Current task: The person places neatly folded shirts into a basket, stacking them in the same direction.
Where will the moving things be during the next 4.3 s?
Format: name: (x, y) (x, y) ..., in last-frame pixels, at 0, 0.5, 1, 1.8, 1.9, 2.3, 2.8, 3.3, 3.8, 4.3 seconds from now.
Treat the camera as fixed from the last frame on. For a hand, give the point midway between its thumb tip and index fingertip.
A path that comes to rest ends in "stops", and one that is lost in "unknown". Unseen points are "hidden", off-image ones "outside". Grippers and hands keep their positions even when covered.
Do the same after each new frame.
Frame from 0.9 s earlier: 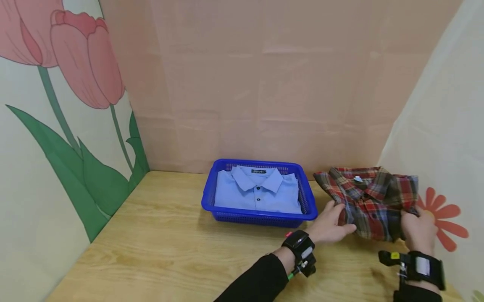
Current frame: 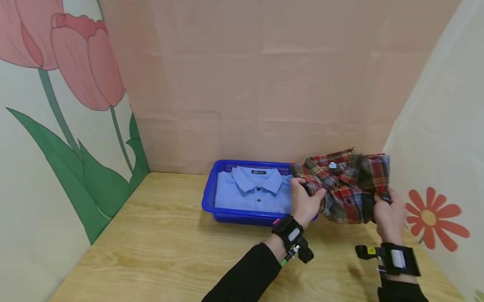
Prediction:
folded red plaid shirt: (344, 187) (335, 182) (330, 178) (299, 178) (294, 179) (272, 178) (259, 180) (258, 186) stops
left hand: (328, 184) (313, 180) (308, 171) (278, 167) (273, 166) (253, 165) (243, 167) (239, 173) (236, 171) (247, 175)
right hand: (395, 190) (386, 184) (378, 181) (342, 175) (337, 176) (317, 171) (304, 171) (301, 179) (304, 182) (300, 184)

